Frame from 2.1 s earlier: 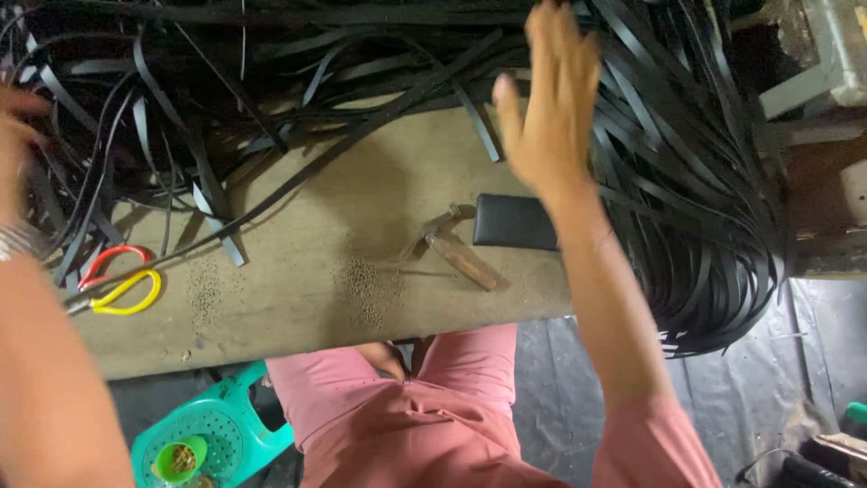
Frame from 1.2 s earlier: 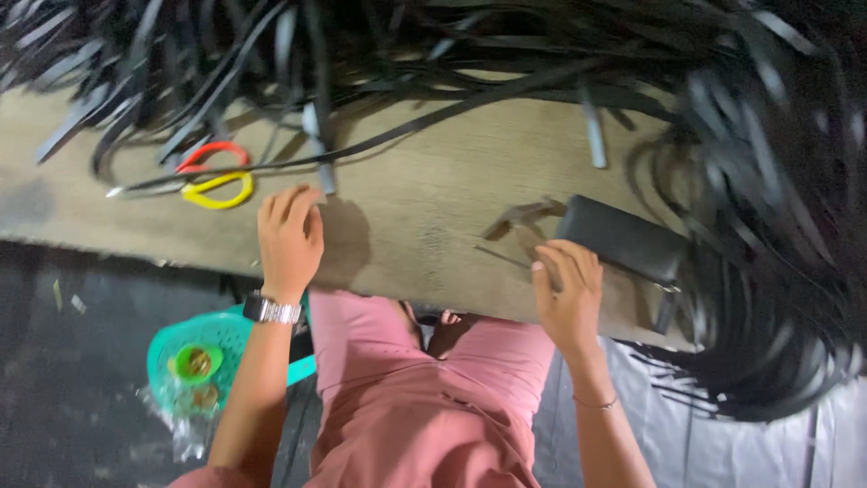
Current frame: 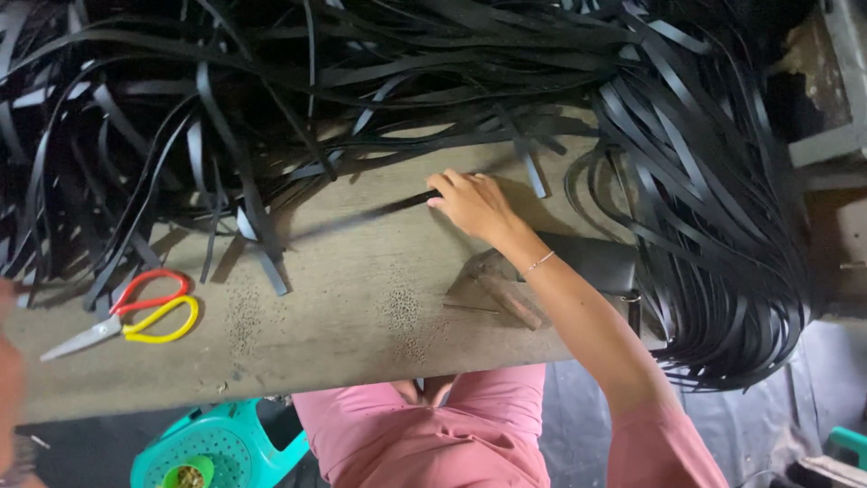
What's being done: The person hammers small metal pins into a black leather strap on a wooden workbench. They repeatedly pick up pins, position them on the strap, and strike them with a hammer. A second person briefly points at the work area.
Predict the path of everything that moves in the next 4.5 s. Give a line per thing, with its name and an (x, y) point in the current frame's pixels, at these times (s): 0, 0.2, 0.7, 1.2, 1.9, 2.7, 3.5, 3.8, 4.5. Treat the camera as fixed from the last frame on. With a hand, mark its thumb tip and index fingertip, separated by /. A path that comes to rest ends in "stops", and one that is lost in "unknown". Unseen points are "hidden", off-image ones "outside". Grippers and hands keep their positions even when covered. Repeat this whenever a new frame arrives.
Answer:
wooden-handled hammer: (497, 285) (497, 285) (497, 285) (497, 285) (497, 285) (497, 285) (489, 277) (523, 262) (565, 258)
black zip wallet: (585, 263) (585, 263) (585, 263) (585, 263) (585, 263) (585, 263) (585, 263) (600, 257) (630, 250)
black leather strap: hidden hidden hidden hidden (711, 321) (589, 291) (434, 231) (431, 225) (442, 222)
right hand: (431, 201)/(433, 187) (481, 110)/(482, 116) (528, 252)/(523, 241) (700, 378)/(714, 370) (675, 347)/(681, 352) (579, 310)/(563, 328) (502, 301)/(505, 281) (538, 288)/(541, 269) (494, 317)/(504, 301)

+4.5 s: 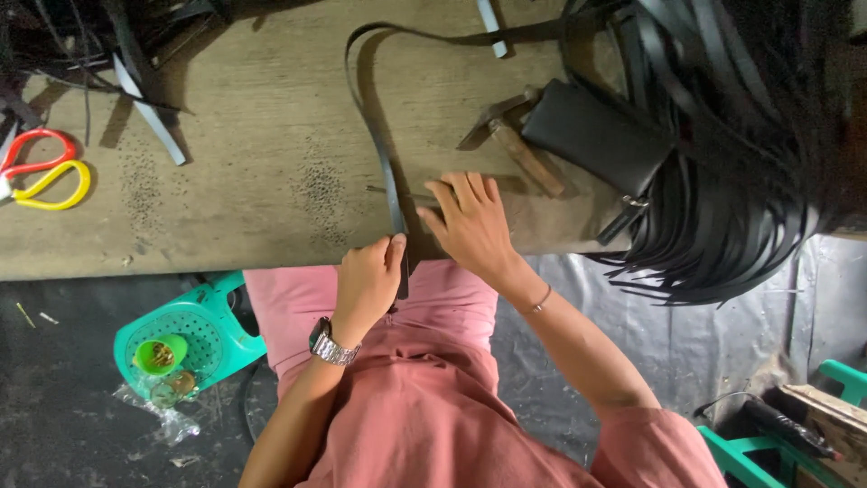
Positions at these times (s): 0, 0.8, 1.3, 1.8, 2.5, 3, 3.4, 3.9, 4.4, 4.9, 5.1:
wooden-handled hammer: (515, 144) (515, 144) (515, 144) (515, 144) (515, 144) (515, 144) (515, 144) (515, 144) (509, 139) (432, 212) (470, 217)
thin metal punch pin: (404, 194) (353, 188) (355, 178) (327, 192) (338, 186) (364, 180) (366, 181) (376, 189) (377, 191) (387, 196) (391, 195)
black leather strap: (356, 88) (336, 103) (337, 99) (369, 89) (365, 81) (362, 80) (364, 86) (366, 90) (357, 89) (361, 95) (362, 96)
left hand: (397, 237)/(390, 272) (392, 244)/(378, 252) (358, 182)/(363, 179) (324, 186)/(335, 187) (337, 184)/(346, 182) (370, 179)/(373, 179) (371, 183)/(376, 185) (384, 194)/(383, 192) (379, 191)/(383, 198) (386, 196)/(387, 207) (388, 196)/(394, 201)
right hand: (420, 207)/(432, 190) (372, 202)/(363, 188) (380, 216)/(373, 184) (393, 236)/(386, 201) (385, 231)/(370, 163) (386, 231)/(369, 164) (386, 230)/(369, 162) (389, 231)/(372, 163) (506, 161)/(525, 142) (429, 238)/(445, 215) (455, 250)/(483, 247)

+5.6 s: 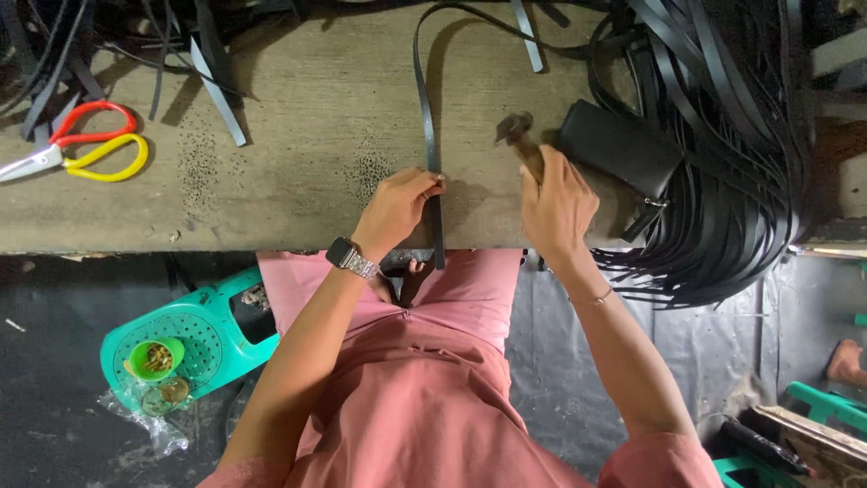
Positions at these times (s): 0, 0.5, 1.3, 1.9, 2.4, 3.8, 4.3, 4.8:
wooden-handled hammer: (528, 153) (520, 158) (520, 158) (520, 158) (520, 158) (514, 200) (523, 156) (526, 150)
thin metal punch pin: (439, 182) (436, 176) (406, 172) (417, 177) (422, 179) (437, 194) (439, 191) (428, 171)
left hand: (437, 184)/(443, 189) (435, 178)/(437, 188) (413, 173)/(416, 178) (424, 180)/(429, 184) (428, 183)/(431, 188) (430, 191)/(435, 201) (432, 192)/(438, 195) (433, 178)/(433, 186)
right hand: (525, 169)/(541, 152) (436, 207)/(442, 182) (423, 222)/(434, 193) (429, 220)/(438, 185) (430, 224)/(436, 181) (500, 226)/(523, 237) (520, 175)/(538, 159) (428, 218)/(444, 191)

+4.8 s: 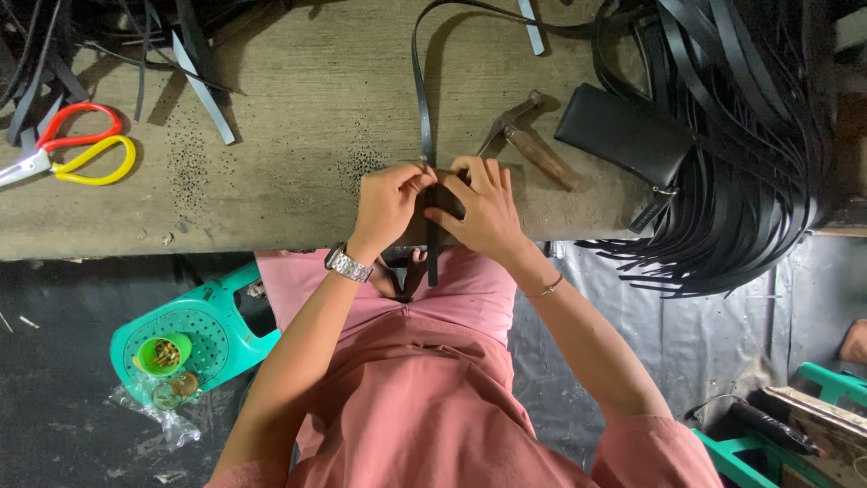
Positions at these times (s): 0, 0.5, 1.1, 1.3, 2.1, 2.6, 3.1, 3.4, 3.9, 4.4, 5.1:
wooden-handled hammer: (526, 144) (526, 144) (526, 144) (526, 144) (526, 144) (508, 184) (479, 195) (534, 139) stops
thin metal punch pin: (425, 167) (414, 167) (418, 170) (416, 169) (424, 173) (432, 183) (434, 184) (436, 184) (428, 175) (399, 166) (416, 170)
left hand: (431, 173)/(431, 182) (419, 166)/(427, 174) (423, 175)/(428, 181) (424, 175)/(427, 182) (424, 180)/(431, 187) (430, 183)/(432, 192) (429, 184)/(430, 195) (432, 187)/(436, 191) (432, 181)/(431, 189) (404, 159)/(413, 170) (422, 171)/(425, 185)
right hand: (427, 215)/(443, 187) (421, 223)/(431, 176) (426, 226)/(434, 181) (426, 227)/(433, 179) (507, 165)/(527, 135) (479, 210)/(508, 218) (462, 230)/(494, 237) (530, 161)/(551, 142) (428, 207)/(435, 174) (420, 221)/(428, 175) (420, 226)/(435, 185)

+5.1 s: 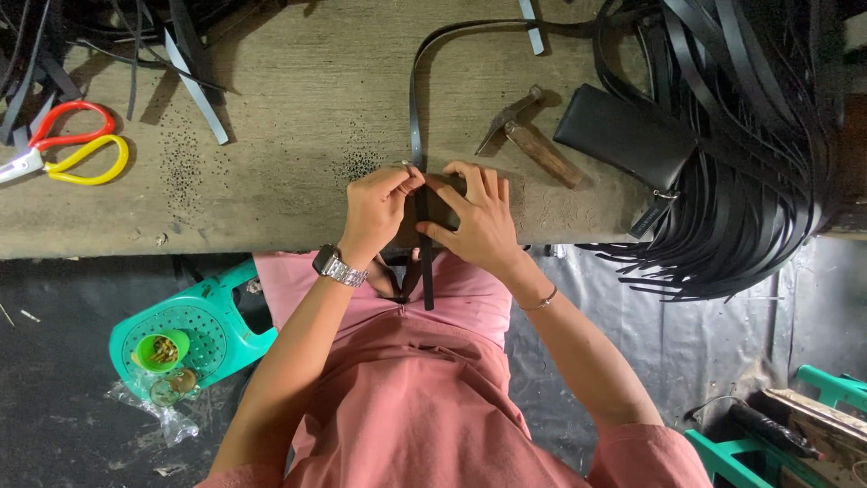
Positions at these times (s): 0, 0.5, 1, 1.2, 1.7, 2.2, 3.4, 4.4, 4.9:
wooden-handled hammer: (528, 141) (522, 139) (505, 186) (461, 201) (506, 131) (518, 147) (517, 145) (515, 160) (523, 141)
thin metal punch pin: (412, 172) (417, 180) (426, 186) (426, 189) (422, 182) (392, 155) (418, 184) (426, 187) (424, 179)
left hand: (418, 173)/(422, 187) (416, 179)/(425, 193) (416, 188)/(421, 199) (416, 186)/(419, 199) (420, 184)/(426, 193) (397, 152)/(407, 163) (413, 183)/(421, 198) (421, 190)/(422, 196) (425, 185)/(426, 192)
right hand: (416, 229)/(432, 187) (519, 157)/(539, 147) (475, 213)/(501, 219) (449, 233)/(476, 223) (500, 163)/(497, 143) (417, 214)/(426, 178) (515, 165)/(537, 147) (503, 179)/(523, 178) (418, 206)/(426, 176)

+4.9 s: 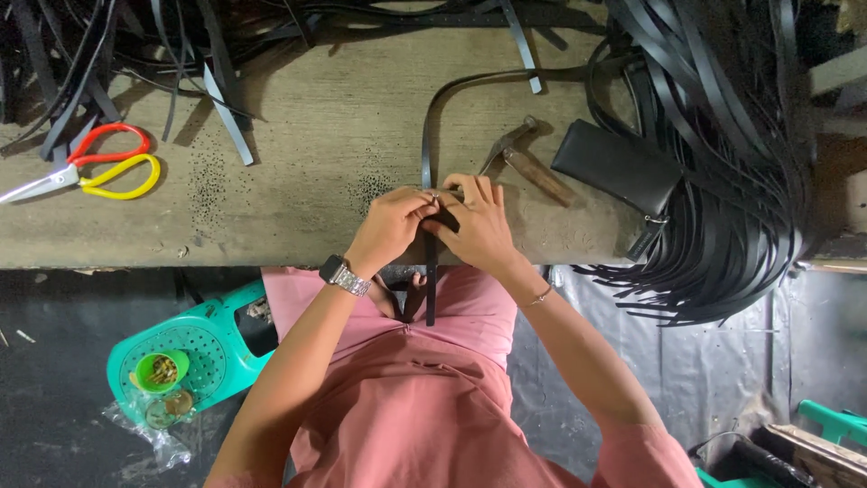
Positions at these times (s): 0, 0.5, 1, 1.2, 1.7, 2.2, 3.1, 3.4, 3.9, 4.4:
wooden-handled hammer: (524, 164) (524, 164) (524, 164) (524, 164) (524, 164) (526, 168) (479, 210) (521, 165) stops
thin metal punch pin: (433, 199) (411, 183) (418, 187) (420, 188) (424, 191) (433, 200) (435, 205) (438, 203) (419, 179) (415, 191)
left hand: (434, 205)/(435, 211) (416, 184)/(423, 193) (425, 191)/(427, 203) (426, 191)/(427, 201) (423, 194)/(431, 203) (420, 200)/(433, 213) (426, 204)/(431, 217) (437, 209)/(434, 214) (428, 186)/(429, 198) (424, 190)/(425, 200)
right hand: (427, 224)/(435, 197) (423, 236)/(435, 199) (422, 238)/(435, 201) (421, 239)/(435, 202) (422, 240)/(437, 204) (528, 185)/(542, 168) (479, 229)/(498, 240) (522, 182)/(539, 169) (429, 229)/(436, 198) (425, 246)/(440, 206)

